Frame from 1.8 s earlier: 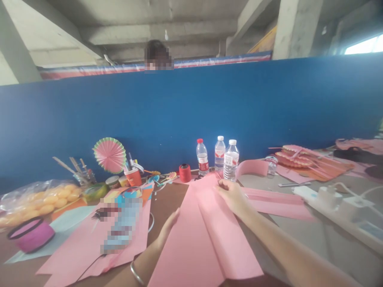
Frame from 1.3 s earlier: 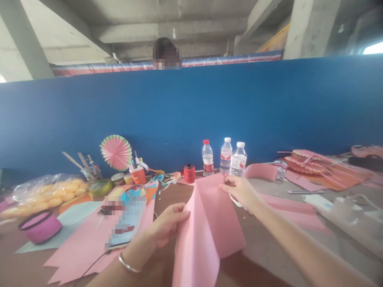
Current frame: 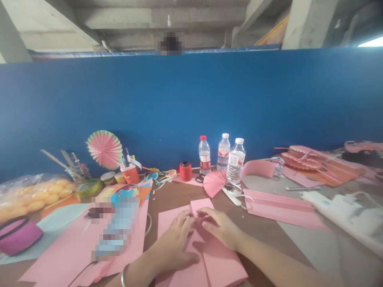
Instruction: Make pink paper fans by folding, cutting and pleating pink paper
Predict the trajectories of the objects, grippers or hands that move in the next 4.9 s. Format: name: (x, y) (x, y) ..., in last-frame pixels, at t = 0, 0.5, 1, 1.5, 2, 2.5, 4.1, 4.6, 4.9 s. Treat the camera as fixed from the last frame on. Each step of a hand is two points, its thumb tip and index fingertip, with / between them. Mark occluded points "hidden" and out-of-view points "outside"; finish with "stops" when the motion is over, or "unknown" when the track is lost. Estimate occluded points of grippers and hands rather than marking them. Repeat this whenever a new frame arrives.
pink paper sheet: (199, 247) (196, 242) (192, 240) (192, 241) (193, 240) (204, 247) (203, 248) (202, 249) (197, 253)
white-handled craft knife: (232, 197) (229, 193) (250, 196) (240, 191) (233, 193) (225, 204) (260, 260) stops
left hand: (195, 261)/(198, 220) (197, 276)/(208, 233) (196, 266)/(203, 227) (196, 266)/(203, 227) (195, 230)/(206, 233) (208, 222)/(212, 212) (211, 223)/(222, 222) (196, 215)/(208, 210) (193, 210)/(198, 200)
right hand: (202, 223)/(197, 214) (233, 199)/(234, 197) (253, 188)/(255, 194) (240, 192)/(240, 200) (235, 199)/(231, 191) (228, 226)/(230, 217) (263, 251)/(249, 247) (262, 250)/(253, 248) (261, 249)/(255, 247)

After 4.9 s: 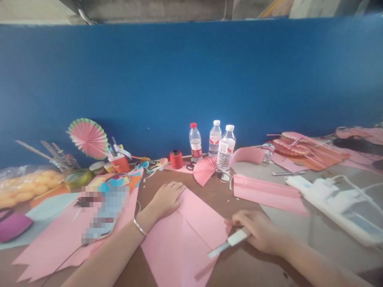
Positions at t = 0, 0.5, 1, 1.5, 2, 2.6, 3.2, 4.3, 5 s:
pink paper sheet: (183, 235) (186, 234) (184, 245) (182, 235) (176, 236) (178, 234) (178, 224) stops
white-handled craft knife: (236, 238) (242, 239) (245, 214) (243, 206) (232, 216) (222, 210) (227, 207) (229, 202) (229, 201)
left hand: (181, 197)/(186, 188) (185, 199)/(186, 190) (190, 219)/(199, 198) (186, 221)/(184, 216) (169, 211)/(180, 208) (189, 217)/(188, 208) (203, 230)/(210, 203) (204, 232)/(216, 208) (203, 234)/(216, 211)
right hand: (240, 230)/(235, 228) (245, 235)/(238, 230) (248, 217)/(238, 206) (242, 209)/(237, 203) (241, 219)/(235, 213) (233, 210)/(228, 209) (234, 206)/(234, 212) (237, 201)/(236, 205) (235, 200)/(235, 204)

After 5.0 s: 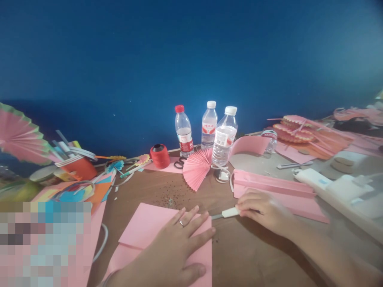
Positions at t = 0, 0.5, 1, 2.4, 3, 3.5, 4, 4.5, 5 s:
pink paper sheet: (163, 257) (163, 257) (163, 257) (159, 250) (157, 247) stops
white-handled craft knife: (231, 212) (231, 212) (230, 212) (234, 225) (235, 229) (236, 228) (238, 233) stops
left hand: (198, 269)/(215, 232) (200, 268)/(215, 231) (202, 269)/(215, 231) (192, 270)/(214, 241) (200, 272)/(214, 230) (199, 273)/(215, 231) (199, 271)/(215, 229) (203, 272)/(211, 226) (214, 272)/(216, 228)
right hand: (240, 211)/(239, 215) (240, 212)/(240, 215) (239, 212)/(241, 217) (245, 226)/(243, 225) (247, 228)/(246, 233) (249, 226)/(251, 232) (256, 236)/(251, 238) (255, 239)/(252, 243) (255, 240)/(254, 247)

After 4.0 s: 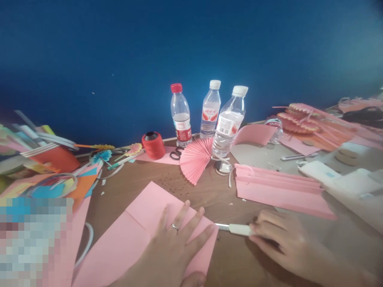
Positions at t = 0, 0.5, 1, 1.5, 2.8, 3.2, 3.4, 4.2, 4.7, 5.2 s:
left hand: (197, 271)/(215, 227) (201, 273)/(210, 223) (214, 274)/(215, 225) (201, 271)/(214, 224) (210, 277)/(217, 232) (209, 279)/(217, 233) (210, 278)/(216, 232) (211, 282)/(217, 233) (192, 274)/(219, 235) (190, 273)/(221, 235)
right hand: (258, 233)/(253, 236) (258, 237)/(255, 241) (258, 238)/(257, 245) (256, 235)/(255, 243) (254, 232)/(252, 238) (253, 231)/(251, 238) (255, 233)/(253, 240) (250, 231)/(250, 238) (253, 233)/(252, 239) (250, 230)/(251, 239)

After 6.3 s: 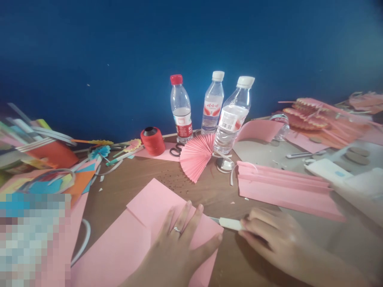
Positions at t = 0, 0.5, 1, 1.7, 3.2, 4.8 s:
pink paper sheet: (151, 247) (151, 248) (151, 248) (152, 249) (143, 271) (120, 279)
white-handled craft knife: (230, 224) (228, 223) (228, 223) (226, 221) (215, 214) (188, 211)
left hand: (190, 270)/(221, 235) (189, 273)/(221, 236) (189, 266)/(222, 236) (189, 278)/(222, 235) outside outside
right hand: (248, 228)/(248, 234) (245, 226)/(244, 231) (246, 225)/(246, 232) (244, 224)/(242, 229) (224, 218)/(229, 218) (195, 207)/(199, 208)

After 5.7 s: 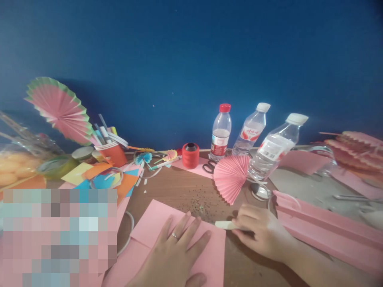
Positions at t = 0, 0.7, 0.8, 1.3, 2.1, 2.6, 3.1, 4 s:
left hand: (195, 273)/(211, 235) (206, 279)/(213, 233) (206, 281)/(212, 235) (204, 276)/(209, 231) (207, 283)/(212, 234) (207, 284)/(211, 235) (206, 286)/(211, 235) outside/(215, 241)

